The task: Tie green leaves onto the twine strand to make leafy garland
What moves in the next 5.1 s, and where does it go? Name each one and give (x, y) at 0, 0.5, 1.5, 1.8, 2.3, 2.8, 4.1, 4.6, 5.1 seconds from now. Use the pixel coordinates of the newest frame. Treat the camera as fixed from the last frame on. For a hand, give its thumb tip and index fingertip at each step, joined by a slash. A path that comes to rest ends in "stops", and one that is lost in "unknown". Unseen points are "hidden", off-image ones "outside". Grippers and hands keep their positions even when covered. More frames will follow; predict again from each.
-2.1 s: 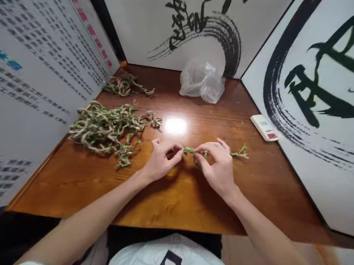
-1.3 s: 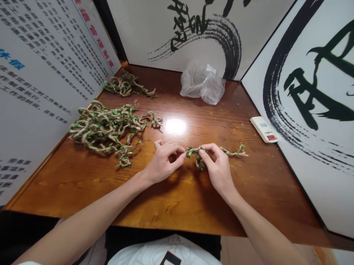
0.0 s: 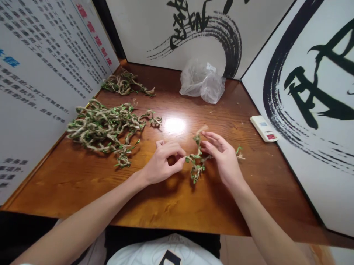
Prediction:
short leafy twine strand: (198, 158) (190, 155) (191, 148) (190, 152) (190, 156) (192, 158) (191, 153) (189, 153) (192, 154)
left hand: (184, 158)/(183, 162) (178, 149)/(175, 157) (184, 151)/(187, 149) (186, 154)/(188, 149) (185, 154)/(188, 153) (187, 155)/(191, 153) (184, 150)/(184, 154) stops
right hand: (204, 143)/(205, 135) (184, 164)/(185, 146) (195, 150)/(192, 159) (194, 152)/(193, 165) (196, 154)/(193, 154) (196, 152)/(194, 155) (197, 152)/(195, 155) (194, 153)/(191, 153) (197, 153)/(193, 147)

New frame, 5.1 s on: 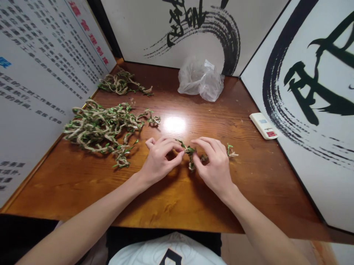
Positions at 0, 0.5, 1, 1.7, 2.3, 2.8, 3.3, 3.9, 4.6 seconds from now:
left hand: (183, 151)/(182, 153) (181, 150)/(180, 154) (181, 150)/(180, 153) (181, 151)/(181, 152) (180, 150)/(180, 153) (178, 147)/(178, 149) (178, 145)/(179, 144) (185, 154)/(185, 156) (183, 150)/(182, 156)
right hand: (195, 152)/(192, 146) (199, 147)/(198, 151) (192, 154)/(187, 138) (202, 151)/(191, 136) (228, 130)/(224, 135) (179, 165)/(190, 136) (191, 156)/(190, 146) (195, 152)/(191, 153) (193, 154)/(188, 151)

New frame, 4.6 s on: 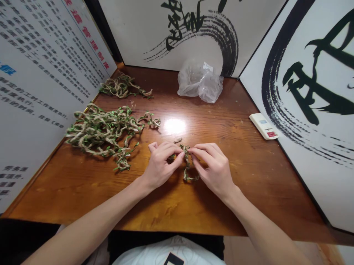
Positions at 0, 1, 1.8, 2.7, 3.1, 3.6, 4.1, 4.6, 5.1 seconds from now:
short leafy twine strand: (187, 160) (188, 164) (185, 166) (185, 158) (185, 159) (188, 157) (201, 149) (203, 154) (189, 153)
right hand: (193, 156)/(188, 153) (190, 155)/(192, 158) (188, 158)/(190, 158) (195, 154)/(193, 155) (190, 158)/(191, 162) (192, 156)/(200, 164) (216, 138)/(209, 129) (220, 134)/(217, 131) (190, 158)/(195, 155)

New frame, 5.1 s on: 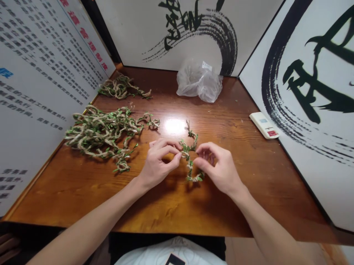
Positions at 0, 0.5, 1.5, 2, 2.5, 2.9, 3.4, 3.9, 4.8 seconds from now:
left hand: (180, 153)/(180, 159) (177, 148)/(174, 154) (185, 156)/(186, 151) (185, 155)/(187, 155) (185, 155)/(188, 156) (186, 156)/(190, 157) (185, 154)/(186, 156) (187, 155)/(188, 157) (185, 153)/(183, 158)
right hand: (190, 159)/(195, 156) (191, 161)/(187, 151) (193, 156)/(193, 152) (194, 155)/(191, 155) (194, 156)/(191, 157) (196, 155)/(193, 159) (193, 155)/(192, 157) stops

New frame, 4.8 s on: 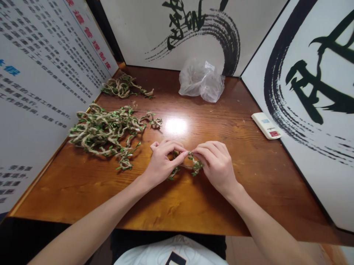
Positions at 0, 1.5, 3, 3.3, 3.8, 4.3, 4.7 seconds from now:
short leafy twine strand: (192, 160) (191, 162) (185, 161) (189, 158) (190, 156) (191, 157) (195, 148)
left hand: (187, 152)/(185, 157) (187, 152)/(185, 157) (184, 151)/(183, 155) (185, 151)/(184, 155) (183, 149)/(182, 153) (180, 148)/(181, 152) (179, 148)/(179, 152)
right hand: (195, 153)/(194, 154) (196, 152)/(193, 155) (189, 158)/(190, 159) (187, 164)/(194, 163) (189, 161)/(198, 164) (200, 153)/(201, 165) (215, 144)/(210, 122)

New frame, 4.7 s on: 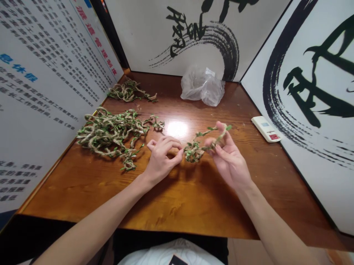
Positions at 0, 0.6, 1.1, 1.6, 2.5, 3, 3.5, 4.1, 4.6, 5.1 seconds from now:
short leafy twine strand: (197, 149) (203, 150) (196, 154) (195, 155) (193, 153) (193, 153) (195, 155) (193, 155) (193, 157) (191, 157)
left hand: (181, 149)/(181, 153) (180, 149)/(180, 152) (184, 152)/(181, 154) (177, 144)/(176, 141) (188, 154)/(190, 155) (189, 154)/(191, 156) (190, 154)/(190, 157) (188, 153)/(187, 158) stops
right hand: (216, 145)/(211, 125) (223, 134)/(220, 139) (199, 153)/(195, 154) (198, 153)/(192, 156) (198, 154)/(195, 154) (198, 155)/(195, 155) (200, 154)/(197, 158) (198, 155)/(195, 155) (201, 154)/(197, 159) (198, 154)/(195, 154)

